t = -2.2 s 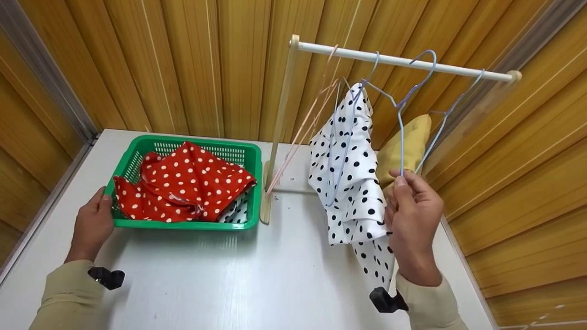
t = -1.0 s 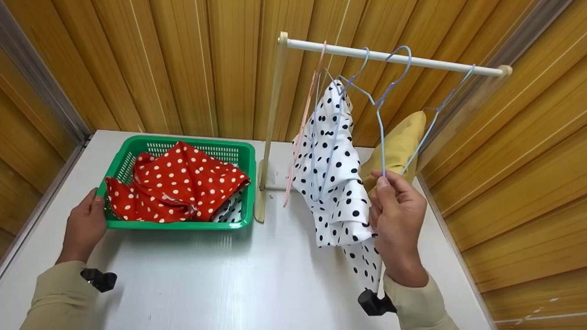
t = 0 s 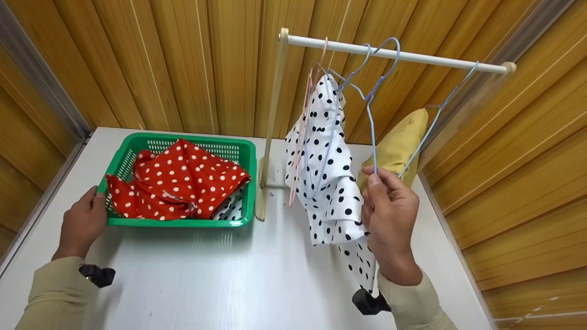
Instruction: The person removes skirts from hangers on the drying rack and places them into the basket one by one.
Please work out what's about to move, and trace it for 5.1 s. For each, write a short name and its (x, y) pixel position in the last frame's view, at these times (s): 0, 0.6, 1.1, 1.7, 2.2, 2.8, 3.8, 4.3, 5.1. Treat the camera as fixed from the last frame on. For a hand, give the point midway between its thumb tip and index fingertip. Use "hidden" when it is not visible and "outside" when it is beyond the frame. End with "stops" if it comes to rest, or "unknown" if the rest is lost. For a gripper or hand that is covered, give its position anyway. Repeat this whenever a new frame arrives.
white polka-dot skirt: (327, 176) (324, 176) (324, 175) (324, 175) (324, 174) (325, 174) (320, 180) (315, 189) (317, 193)
blue wire hanger: (369, 115) (368, 114) (368, 113) (368, 114) (368, 113) (369, 112) (370, 113) (388, 123) (400, 122)
left hand: (99, 192) (107, 186) (131, 170) (171, 164) (210, 164) (255, 170) (290, 179) (281, 182) (278, 190)
right hand: (372, 177) (369, 177) (369, 177) (369, 177) (368, 177) (370, 177) (372, 176) (392, 172) (409, 169)

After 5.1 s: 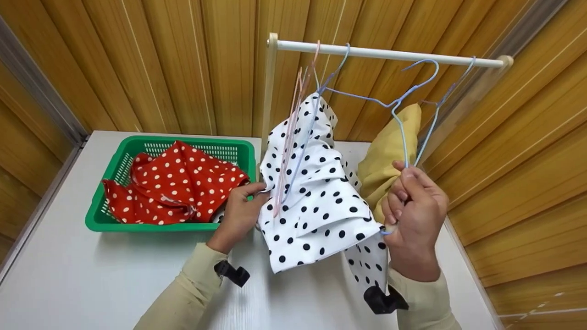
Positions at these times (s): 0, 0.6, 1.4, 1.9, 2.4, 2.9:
white polka-dot skirt: (314, 194) (315, 196) (311, 189) (310, 182) (307, 180) (301, 175)
left hand: (275, 191) (271, 201) (252, 198) (241, 198) (228, 194) (214, 179)

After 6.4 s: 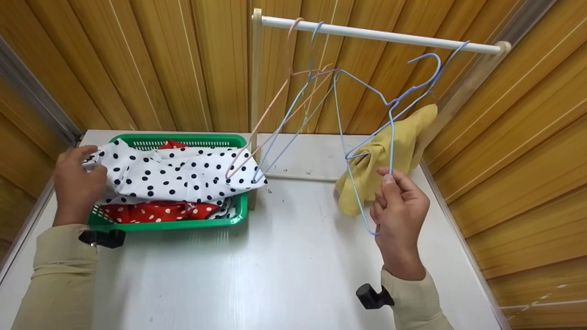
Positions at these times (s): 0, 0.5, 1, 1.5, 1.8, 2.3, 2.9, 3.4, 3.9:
white polka-dot skirt: (174, 174) (183, 176) (188, 177) (174, 181) (173, 181) (161, 183) (160, 183) stops
blue wire hanger: (383, 124) (375, 124) (373, 125) (372, 125) (375, 125) (379, 124) (383, 117) (376, 111) (374, 106)
left hand: (102, 159) (120, 179) (138, 186) (241, 194) (247, 193) (232, 208) (137, 192) (60, 203) (80, 180)
right hand: (386, 176) (381, 178) (378, 178) (376, 180) (380, 181) (382, 179) (387, 174) (375, 167) (373, 158)

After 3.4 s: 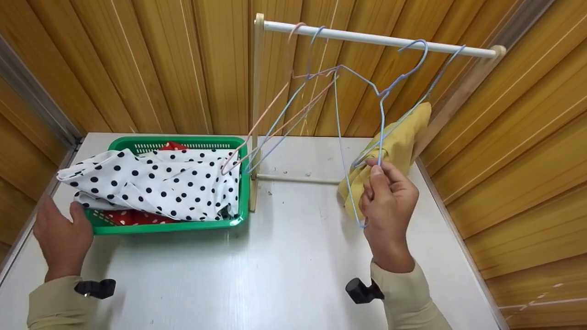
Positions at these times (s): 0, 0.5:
left hand: (61, 205) (82, 182)

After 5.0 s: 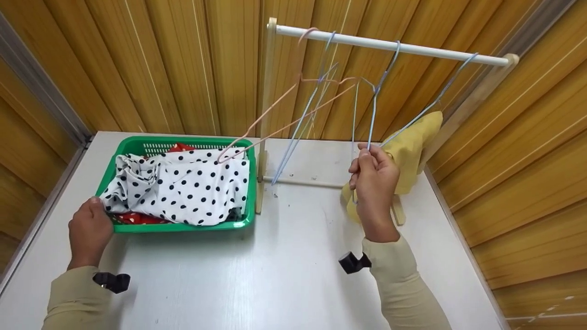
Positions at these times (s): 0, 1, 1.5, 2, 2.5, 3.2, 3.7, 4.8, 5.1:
blue wire hanger: (371, 108) (357, 120) stops
yellow skirt: (404, 156) (404, 156) (404, 156) (372, 178) (373, 168) (377, 170) (364, 174) (356, 176) (352, 177)
blue wire hanger: (423, 114) (423, 114) (422, 115) (424, 121) (428, 111) (430, 110) (418, 113) (408, 114) (403, 116)
left hand: (103, 206) (104, 206) (102, 204) (104, 206) (103, 205) (102, 205) (103, 205) (92, 186) (101, 183)
right hand: (364, 151) (378, 167) (401, 141) (401, 139) (414, 141) (418, 146) (410, 155) (401, 160) (398, 164)

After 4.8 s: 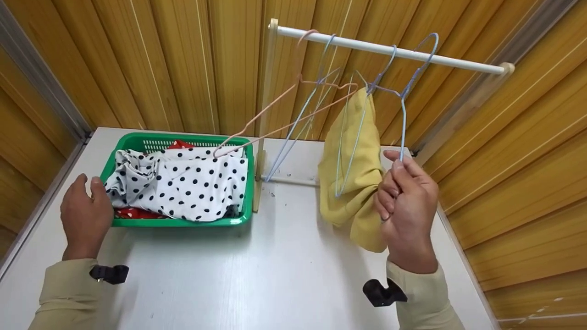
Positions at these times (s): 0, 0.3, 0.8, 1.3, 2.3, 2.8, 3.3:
yellow skirt: (351, 171) (351, 172) (345, 173) (335, 176) (326, 161) (313, 157) (313, 156)
blue wire hanger: (403, 114) (397, 116) (392, 115) (386, 117) (374, 119) (364, 119) (369, 118)
left hand: (92, 180) (100, 177) (121, 173) (166, 166) (272, 173) (299, 170) unknown
right hand: (396, 160) (393, 163) (387, 165) (383, 169) (372, 179) (365, 183) (369, 181)

